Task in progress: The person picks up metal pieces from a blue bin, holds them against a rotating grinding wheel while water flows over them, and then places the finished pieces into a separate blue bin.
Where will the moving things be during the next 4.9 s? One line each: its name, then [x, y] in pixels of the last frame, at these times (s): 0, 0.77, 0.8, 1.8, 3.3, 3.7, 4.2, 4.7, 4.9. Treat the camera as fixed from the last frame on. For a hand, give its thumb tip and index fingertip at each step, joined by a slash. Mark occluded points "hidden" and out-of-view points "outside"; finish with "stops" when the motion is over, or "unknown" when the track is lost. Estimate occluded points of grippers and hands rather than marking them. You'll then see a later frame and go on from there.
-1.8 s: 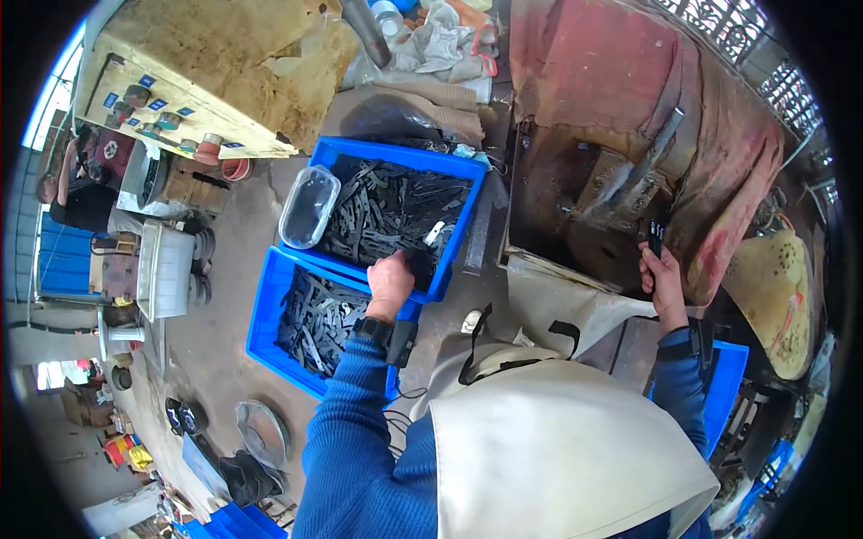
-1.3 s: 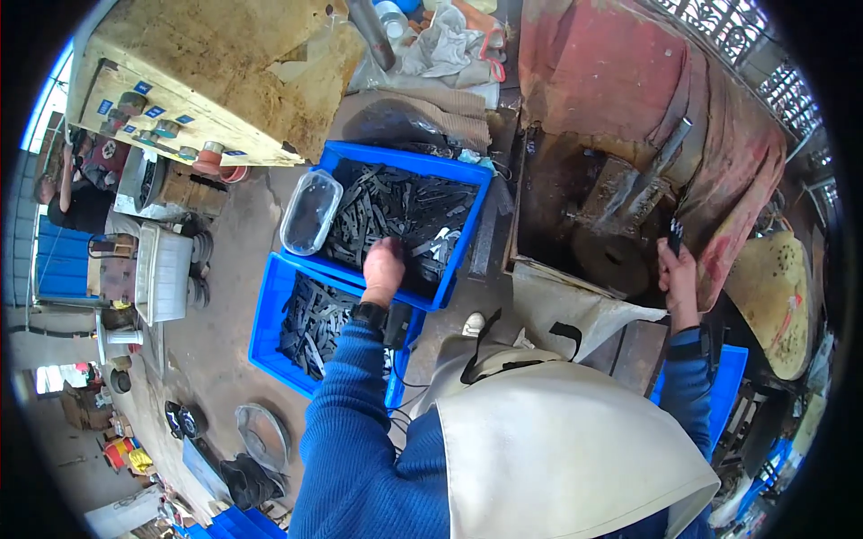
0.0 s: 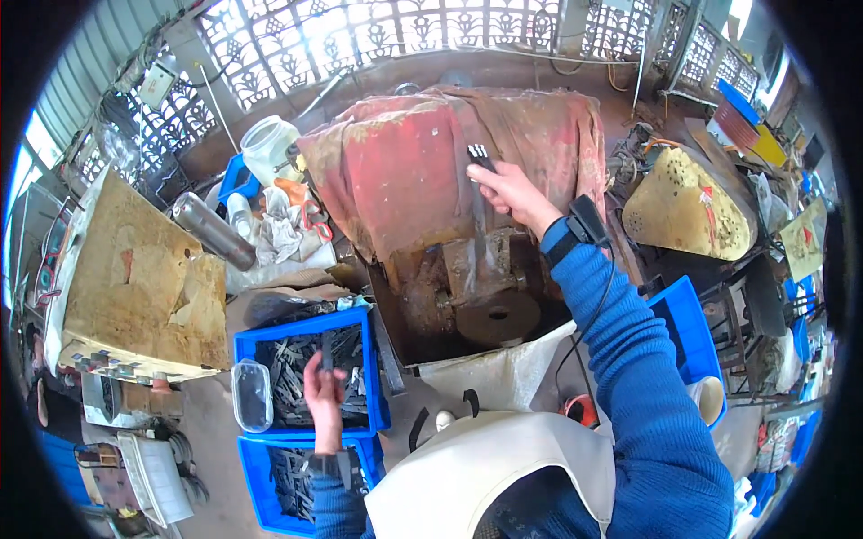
single dark metal strip: [326, 353] [393, 293] [386, 295] [384, 302] [442, 312] stops
left hand: [326, 373]/[322, 356] [392, 326]/[402, 314] [388, 328]/[398, 316] [385, 337]/[397, 327] [436, 333]/[447, 321] stops
right hand: [472, 168]/[472, 177] [472, 172]/[475, 173] [468, 176]/[470, 177] [472, 191]/[472, 183] [472, 176]/[484, 170] [475, 167]/[488, 156] stops

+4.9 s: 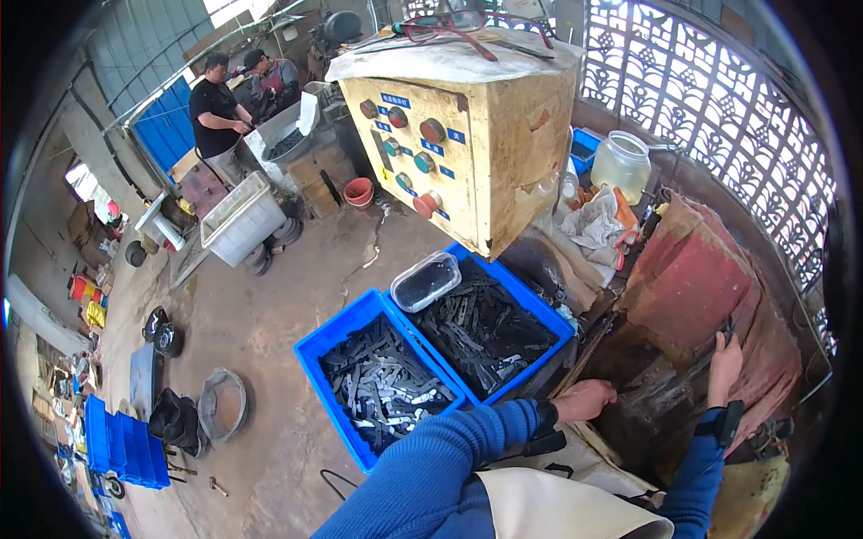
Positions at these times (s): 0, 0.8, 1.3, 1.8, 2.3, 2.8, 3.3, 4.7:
bunch of dark metal strips: [727, 331] [727, 330] [727, 332] [726, 327] [723, 331] [723, 322] [641, 471] [661, 432]
single dark metal strip: [618, 391] [618, 392] [619, 394] [617, 389] [606, 395] [606, 383] [639, 363] [652, 421]
hinged metal clamp with lever handle: [658, 389] [659, 390] [658, 391] [658, 386] [659, 392] [664, 398] [668, 430] [663, 450]
left hand: [598, 403]/[609, 402] [596, 406]/[608, 405] [595, 407]/[607, 406] [594, 404]/[600, 401] [590, 410]/[599, 407] [593, 397]/[603, 399] [615, 380]/[628, 376] [630, 430]/[625, 425]
right hand: [721, 334]/[733, 336] [722, 333]/[732, 335] [722, 335]/[733, 337] [721, 331]/[733, 333] [717, 335]/[722, 343] [716, 330]/[720, 338] [637, 470]/[649, 463] [657, 425]/[661, 415]

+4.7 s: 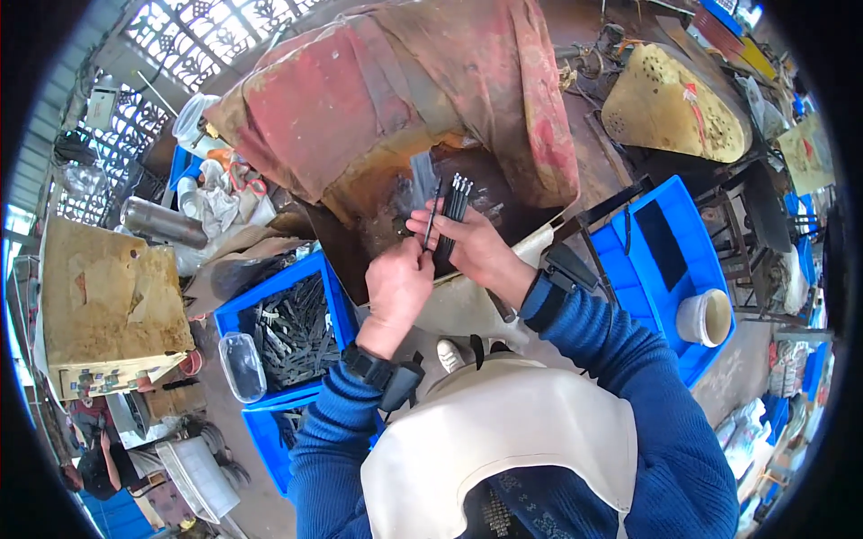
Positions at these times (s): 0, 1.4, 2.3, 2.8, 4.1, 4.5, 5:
bunch of dark metal strips: [453, 213] [518, 255] [537, 275] [548, 261] [539, 222] [526, 214] [430, 250]
single dark metal strip: [431, 220] [404, 206] [429, 217] hidden hidden hidden hidden
hinged metal clamp with lever handle: [465, 224] [465, 224] [465, 224] [465, 224] [431, 179] stops
left hand: [427, 253]/[417, 258] [393, 228]/[401, 205] [405, 231]/[426, 217] [413, 252]/[430, 231] [404, 101]/[401, 88] [442, 172]/[439, 165] [419, 251]/[422, 245]
right hand: [436, 218]/[431, 206] [511, 270]/[497, 248] [529, 289]/[517, 268] [542, 277]/[530, 256] [537, 240]/[526, 221] [524, 233]/[509, 214] [431, 266]/[421, 266]

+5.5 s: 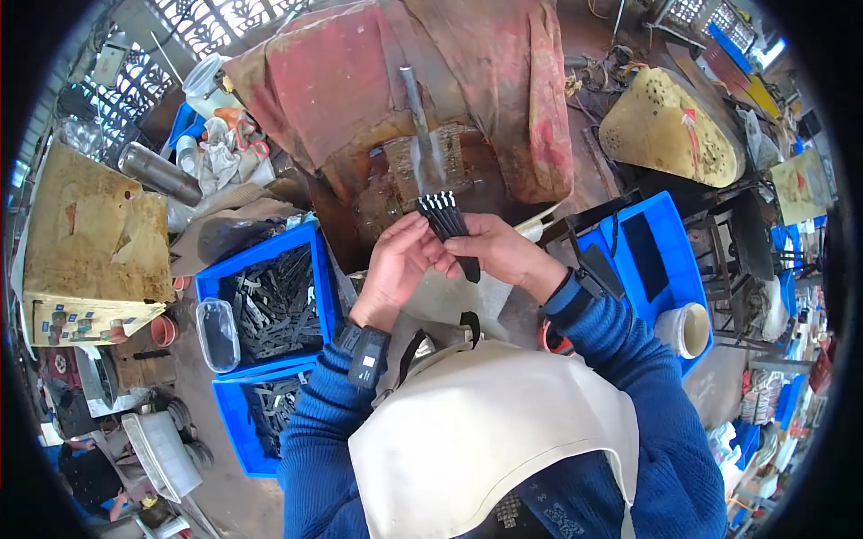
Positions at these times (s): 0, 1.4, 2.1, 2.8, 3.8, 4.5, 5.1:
bunch of dark metal strips: [449, 232] [449, 256] [457, 266] [478, 247] [387, 346] [354, 374] [401, 337]
left hand: [425, 223]/[436, 220] [430, 245]/[432, 248] [429, 253]/[437, 243] [446, 227]/[468, 229] [341, 346]/[370, 324] [349, 369]/[355, 360] [372, 329]/[375, 327]
right hand: [447, 244]/[431, 239] [452, 248]/[441, 242] [456, 270]/[442, 263] [608, 230]/[609, 226] [468, 265]/[464, 255] [375, 380]/[374, 372] [415, 314]/[399, 304]

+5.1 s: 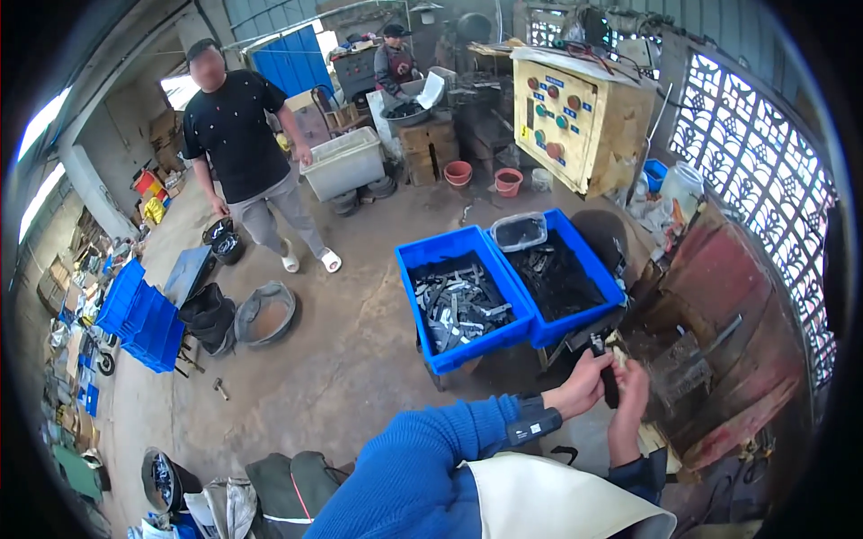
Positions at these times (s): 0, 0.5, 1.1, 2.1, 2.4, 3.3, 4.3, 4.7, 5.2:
bunch of dark metal strips: [605, 371] [658, 366] [656, 354] [640, 352] [675, 359] hidden outside outside outside
left hand: [607, 350]/[608, 351] [666, 350]/[666, 354] [665, 346]/[663, 346] [655, 338]/[653, 343] [682, 351]/[681, 355] [667, 372]/[668, 374] [661, 366]/[663, 368] stops
right hand: [633, 371]/[627, 363] [699, 374]/[681, 360] [689, 374]/[684, 367] [663, 363]/[663, 361] [666, 376]/[672, 372] outside outside outside outside

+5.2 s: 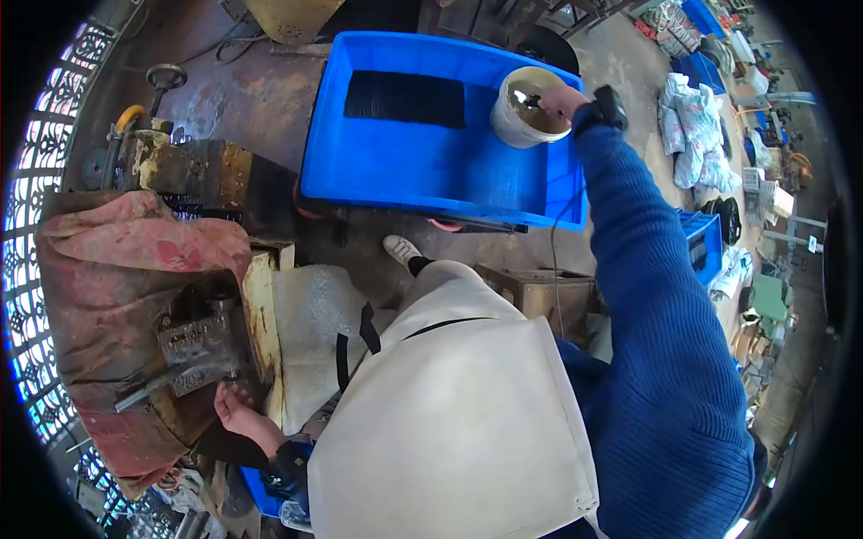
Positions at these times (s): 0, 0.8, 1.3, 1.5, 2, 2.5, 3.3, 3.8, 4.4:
bunch of dark metal strips: [535, 102] [537, 114] [519, 109] [377, 128] [371, 145] [368, 158] [363, 157] hidden hidden
left hand: [224, 390]/[222, 383] [232, 389]/[232, 383] [234, 384]/[233, 378] [237, 383]/[237, 377] [238, 386]/[238, 380] [240, 387]/[238, 381] [239, 385]/[239, 379] [231, 391]/[228, 383] [264, 465]/[258, 461]
right hand: [538, 103]/[547, 110] [533, 110]/[541, 114] [528, 111]/[531, 125] [385, 134]/[397, 144] [363, 156]/[372, 155] [357, 156]/[367, 154] [361, 166]/[372, 134] [344, 81]/[336, 78] [110, 394]/[98, 369]

